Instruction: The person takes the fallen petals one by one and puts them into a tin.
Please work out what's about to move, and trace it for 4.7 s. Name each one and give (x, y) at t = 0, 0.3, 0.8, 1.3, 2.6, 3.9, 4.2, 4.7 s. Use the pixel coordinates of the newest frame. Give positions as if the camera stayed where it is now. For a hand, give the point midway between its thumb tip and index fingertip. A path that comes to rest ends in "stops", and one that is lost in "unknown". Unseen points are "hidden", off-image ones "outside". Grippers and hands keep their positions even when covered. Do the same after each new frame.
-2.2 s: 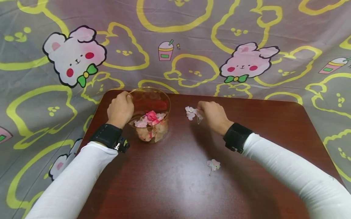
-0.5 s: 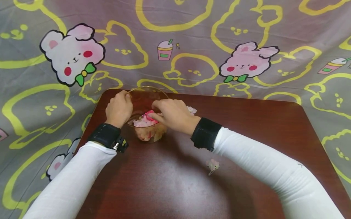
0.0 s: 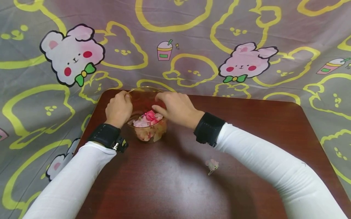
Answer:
pale pink ruffled blossom: (190, 112) (190, 112) (190, 112) (189, 113) (189, 102) (159, 97) hidden hidden
right hand: (149, 105) (159, 99) (179, 95) (186, 108) (188, 101) (159, 97) (151, 108) (152, 110)

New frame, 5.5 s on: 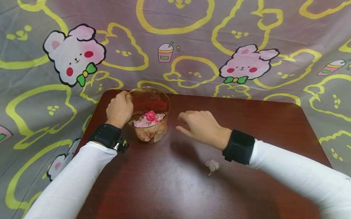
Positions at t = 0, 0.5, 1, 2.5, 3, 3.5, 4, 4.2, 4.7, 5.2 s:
small pale pink blossom with stem: (212, 166) (212, 166) (210, 166) (203, 134) (196, 118) (178, 105) (157, 102) hidden hidden hidden
right hand: (171, 124) (185, 141) (201, 161) (194, 131) (188, 117) (169, 102) (150, 100) (145, 105) (145, 108) (149, 107)

